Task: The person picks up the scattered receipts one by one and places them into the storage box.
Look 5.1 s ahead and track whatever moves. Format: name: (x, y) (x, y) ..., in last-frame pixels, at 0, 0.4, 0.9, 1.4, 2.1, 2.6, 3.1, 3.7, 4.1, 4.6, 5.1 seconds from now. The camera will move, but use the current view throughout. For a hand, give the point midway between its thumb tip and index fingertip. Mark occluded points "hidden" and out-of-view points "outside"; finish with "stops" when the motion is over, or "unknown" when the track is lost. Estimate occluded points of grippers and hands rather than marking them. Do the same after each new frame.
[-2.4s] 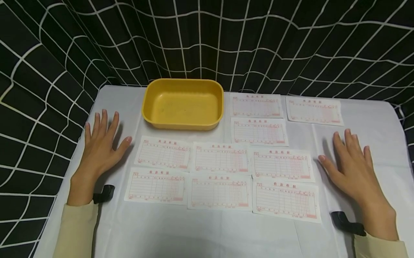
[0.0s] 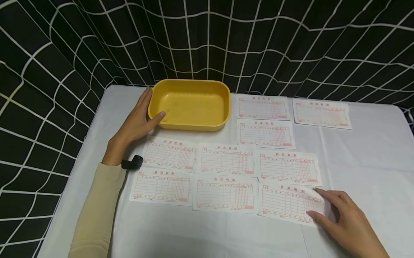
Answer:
white receipt with red print: (292, 203) (293, 204) (295, 202) (302, 187) (270, 142) (240, 114) (212, 106) (198, 105) (196, 105) (190, 112) (190, 112)
right hand: (311, 195) (315, 195) (321, 197) (331, 181) (299, 142) (271, 117) (243, 105) (225, 102) (223, 101) (233, 102) (262, 131)

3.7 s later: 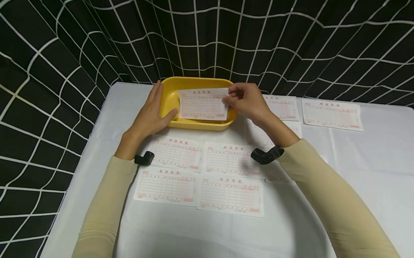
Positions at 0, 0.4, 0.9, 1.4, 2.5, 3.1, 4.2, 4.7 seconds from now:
white receipt with red print: (204, 104) (202, 104) (193, 110) stops
white receipt with red print: (279, 173) (279, 173) (279, 173) (279, 173) (279, 173) (293, 168) (301, 168) (305, 168)
right hand: (232, 101) (230, 100) (240, 101) (271, 131) (309, 163) (311, 163) (321, 171) (329, 170)

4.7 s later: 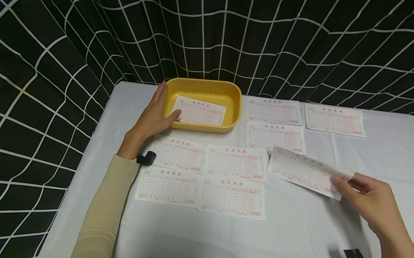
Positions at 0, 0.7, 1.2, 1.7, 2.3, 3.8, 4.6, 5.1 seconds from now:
white receipt with red print: (309, 172) (283, 125) (234, 108) (203, 105) (199, 114) stops
right hand: (331, 175) (313, 129) (265, 107) (234, 103) (223, 105) (256, 154) (257, 160) (260, 158)

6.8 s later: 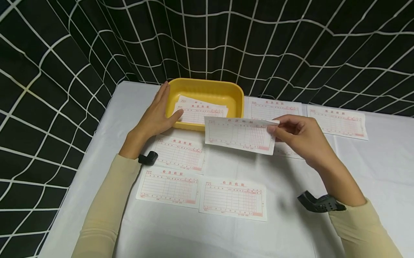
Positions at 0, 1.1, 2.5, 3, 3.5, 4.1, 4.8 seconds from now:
white receipt with red print: (241, 135) (208, 108) (204, 116) stops
right hand: (272, 129) (239, 105) (262, 127) (263, 154) (257, 178) (256, 189) (257, 190)

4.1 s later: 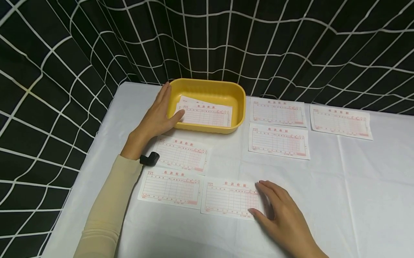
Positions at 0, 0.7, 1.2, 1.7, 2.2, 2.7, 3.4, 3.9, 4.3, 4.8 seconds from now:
white receipt with red print: (234, 199) (235, 198) (236, 193) (240, 193) (242, 174) (236, 144) (216, 104) (204, 101) (200, 103) (201, 111)
right hand: (258, 190) (259, 191) (264, 195) (268, 185) (272, 164) (270, 138) (249, 103) (234, 99) (230, 97) (228, 96)

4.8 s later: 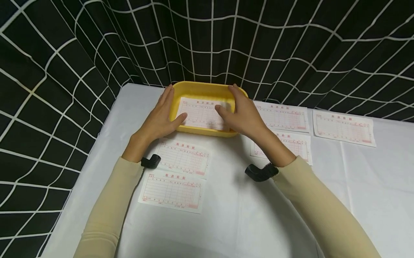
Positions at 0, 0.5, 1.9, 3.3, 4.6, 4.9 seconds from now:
white receipt with red print: (184, 158) (184, 158) (184, 158) (181, 158) (213, 147) (226, 122)
right hand: (231, 99) (236, 114) (212, 156) (214, 157) (246, 143) (259, 123)

